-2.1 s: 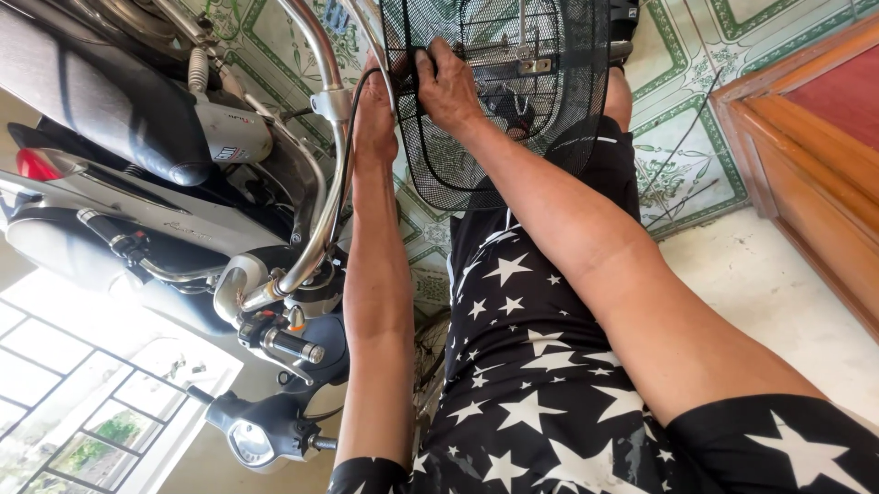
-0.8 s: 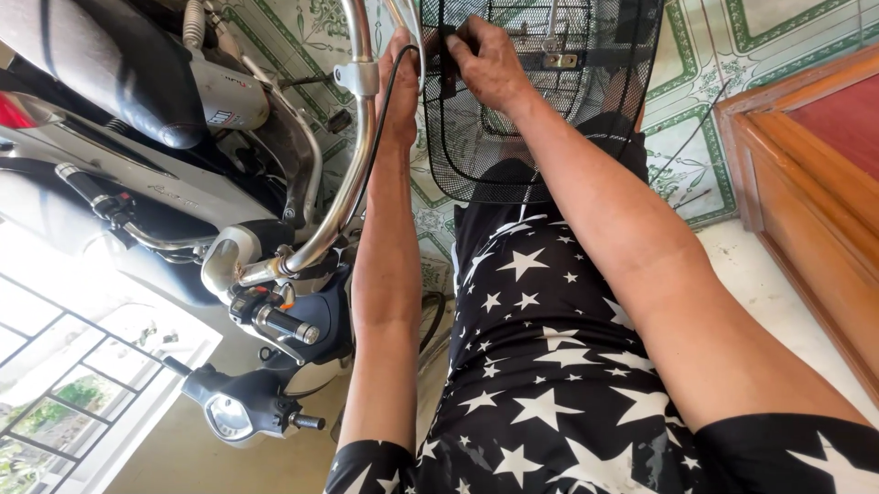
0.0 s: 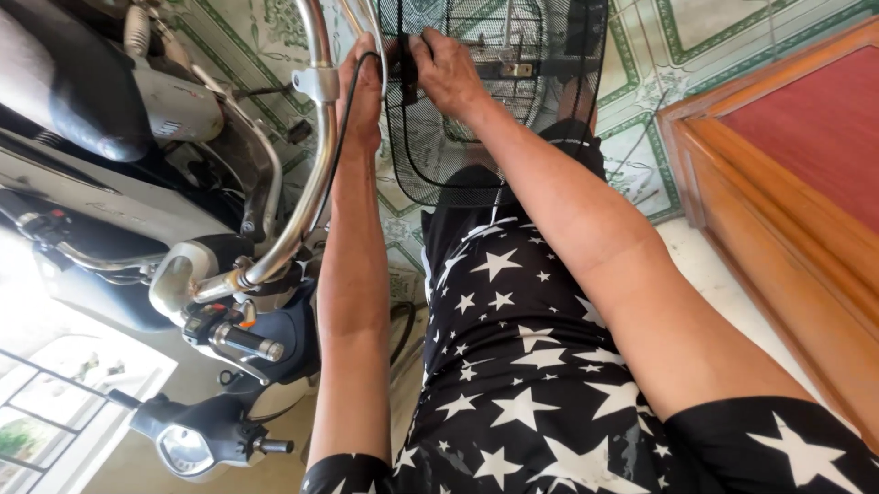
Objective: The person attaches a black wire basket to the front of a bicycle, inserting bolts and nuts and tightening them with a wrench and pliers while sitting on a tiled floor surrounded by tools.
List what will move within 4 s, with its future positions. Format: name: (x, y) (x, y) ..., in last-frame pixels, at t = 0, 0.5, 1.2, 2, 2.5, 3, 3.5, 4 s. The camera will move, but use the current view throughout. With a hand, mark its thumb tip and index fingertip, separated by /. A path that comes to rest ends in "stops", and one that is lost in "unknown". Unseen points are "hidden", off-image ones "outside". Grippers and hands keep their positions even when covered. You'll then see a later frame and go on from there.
black wire basket: (494, 89) (481, 66) (463, 120) (444, 145) (481, 75) (477, 70) (488, 40) (491, 33)
small metal wrench: hidden hidden hidden hidden hidden (489, 90) (479, 101) (472, 114)
left hand: (365, 45)/(386, 52) (364, 113)/(349, 106) (418, 207)/(396, 197) (391, 221)/(385, 213) (494, 256)/(489, 237) (493, 185)/(495, 140) (505, 161)/(508, 128) (510, 155)/(502, 137)

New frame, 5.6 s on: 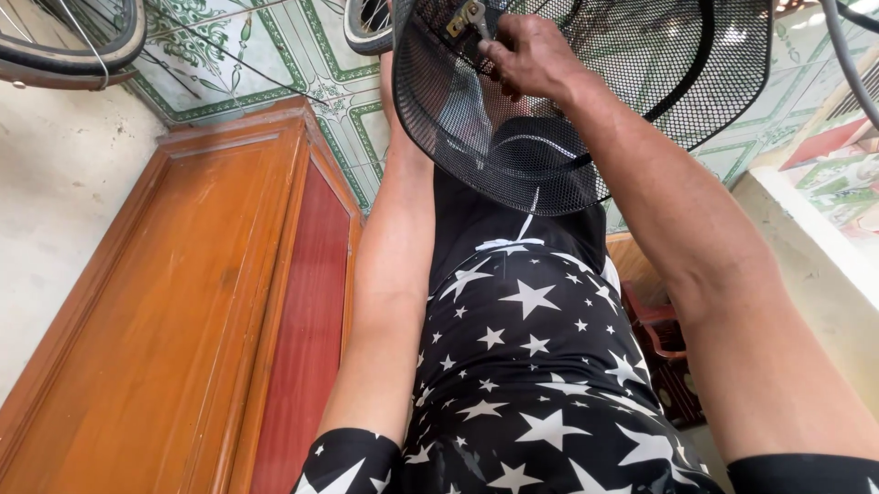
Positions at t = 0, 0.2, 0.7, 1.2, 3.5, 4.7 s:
small metal wrench: (485, 33) (484, 30) (502, 16) hidden hidden (481, 22)
left hand: (395, 29)/(427, 20) (398, 29)/(424, 17) (403, 38)/(427, 25) (409, 40)/(428, 28) (401, 48)/(420, 40) (399, 48)/(415, 37)
right hand: (484, 45)/(500, 50) (488, 50)/(501, 52) (516, 15)/(526, 15) unknown

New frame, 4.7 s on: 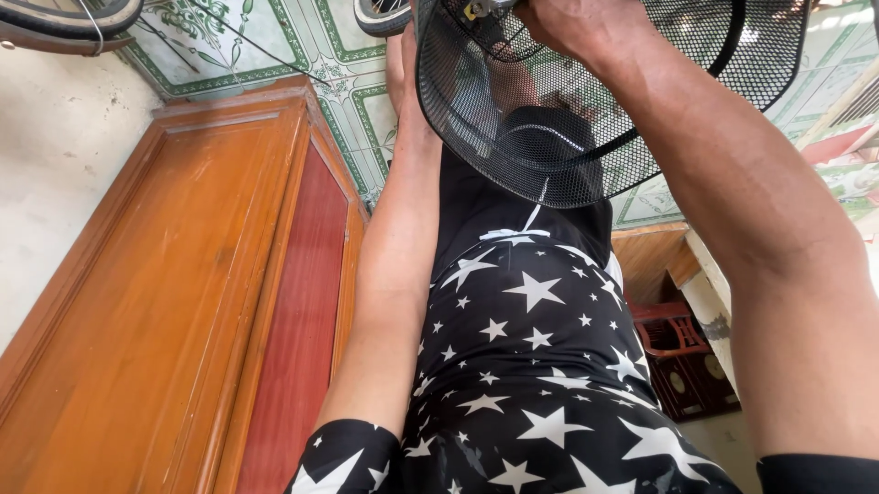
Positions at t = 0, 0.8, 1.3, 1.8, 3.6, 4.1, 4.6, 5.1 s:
black wire basket: (602, 82) (604, 80) (607, 81) (607, 84) (608, 90) (603, 87) (581, 76) (581, 86)
small metal wrench: (500, 4) (497, 29) (507, 7) (500, 8) hidden (492, 35) (552, 41) (674, 198)
left hand: (413, 27)/(429, 16) (411, 23)/(432, 22) (418, 26)/(428, 9) (410, 35)/outside (415, 30)/(427, 1) (414, 27)/(431, 23) (422, 41)/(429, 26) (421, 9)/outside
right hand: (518, 3)/(541, 3) (506, 47)/(518, 41) (530, 8)/(541, 4) (524, 12)/(537, 9) (541, 10)/(543, 11) (506, 49)/(511, 56) (567, 62)/(578, 62) (707, 185)/(693, 183)

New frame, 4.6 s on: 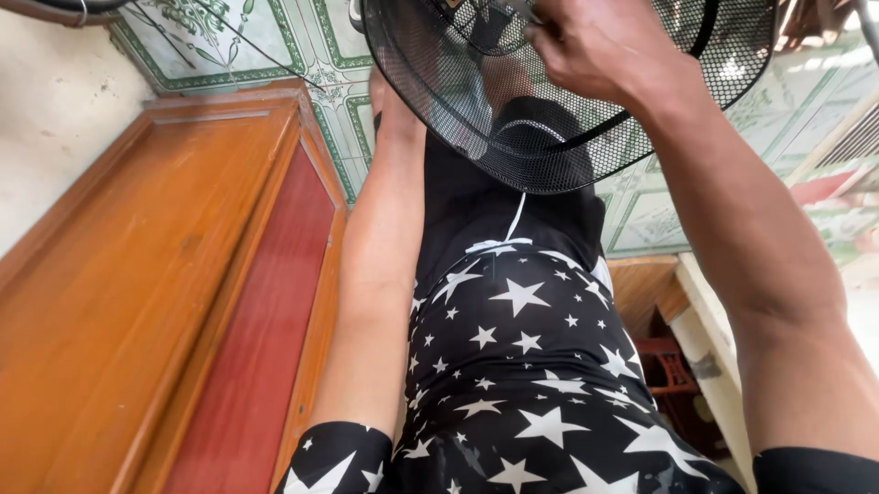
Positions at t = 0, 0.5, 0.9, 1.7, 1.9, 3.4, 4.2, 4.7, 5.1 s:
black wire basket: (563, 75) (557, 88) (609, 42) (594, 16) (618, 32) hidden (458, 57) (532, 10) (532, 10)
small metal wrench: (522, 11) (641, 167) (641, 206) hidden hidden hidden hidden (575, 37) (490, 67)
screwdriver with dark red handle: hidden hidden hidden outside outside outside outside (547, 12) (465, 57)
left hand: (405, 31)/(414, 18) outside outside (472, 64)/(482, 12) (484, 83)/(505, 19) unknown
right hand: (537, 33)/(549, 36) (674, 151)/(660, 149) (668, 191)/(664, 191) (599, 38)/(607, 42) (597, 49)/(606, 53) (541, 68)/(546, 67) (568, 1)/(572, 6) (567, 53)/(568, 45) (478, 73)/(485, 68)

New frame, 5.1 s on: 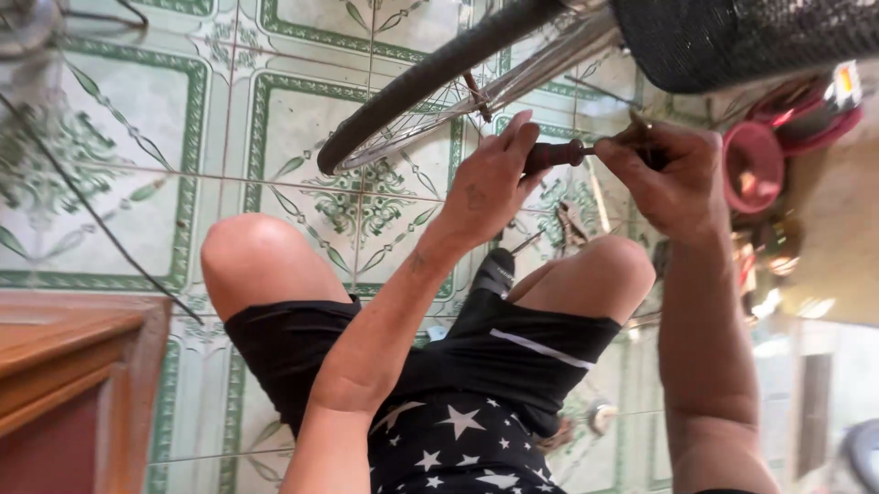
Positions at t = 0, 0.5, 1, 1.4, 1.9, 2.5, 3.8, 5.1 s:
small metal wrench: (635, 130) (554, 84) hidden hidden hidden hidden (544, 51) (558, 60)
screwdriver with dark red handle: (556, 154) (526, 121) hidden hidden hidden hidden (478, 87) (494, 90)
left hand: (544, 171)/(536, 133) (516, 141)/(496, 113) (513, 132)/(512, 101) (502, 117)/(505, 78) (462, 132)/(463, 96) (462, 126)/(464, 93) (474, 121)/(461, 108) (509, 99)/(498, 48)
right hand: (605, 146)/(610, 148) (529, 88)/(528, 85) (546, 97)/(554, 94) (548, 92)/(562, 79) (572, 89)/(570, 84) (558, 84)/(556, 74) (521, 63)/(514, 72) (529, 65)/(521, 65)

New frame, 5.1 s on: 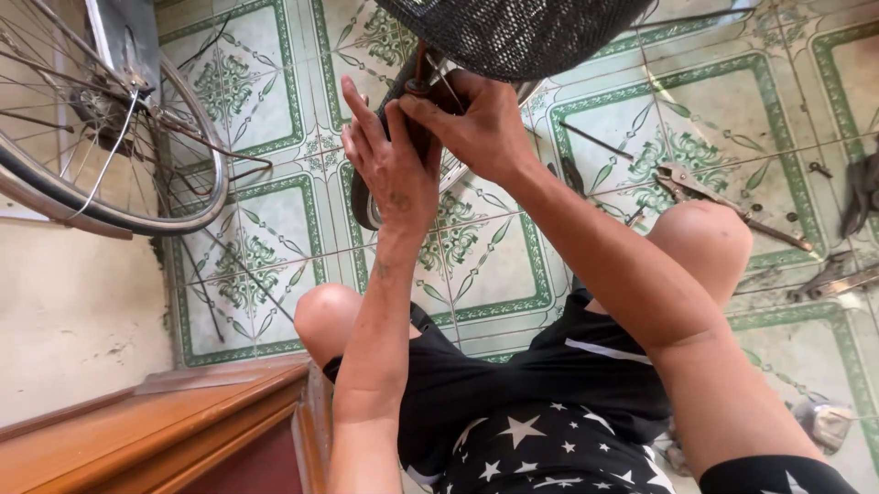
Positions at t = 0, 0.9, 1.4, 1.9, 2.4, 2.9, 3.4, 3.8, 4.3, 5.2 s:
small metal wrench: (444, 82) (445, 91) (439, 103) (442, 100) (440, 101) (439, 99) (441, 101) (440, 100) (452, 107) (496, 248)
screwdriver with dark red handle: (416, 126) (421, 121) (425, 121) (423, 113) (424, 113) (424, 112) (422, 114) (418, 119) (418, 120) (389, 91)
left hand: (437, 125)/(398, 96) (435, 122)/(395, 96) (423, 122)/(390, 95) (414, 117)/(395, 97) (420, 115)/(399, 102) (418, 114)/(399, 100) (422, 117)/(398, 103) (427, 126)/(394, 102) (425, 127)/(394, 103) (389, 114)/(370, 82)
right hand: (410, 104)/(422, 99) (412, 105)/(426, 112) (409, 109)/(416, 119) (411, 111)/(417, 116) (406, 111)/(415, 118) (407, 108)/(416, 117) (406, 110)/(414, 114) (408, 111)/(413, 101) (423, 123)/(435, 122) (516, 246)/(510, 253)

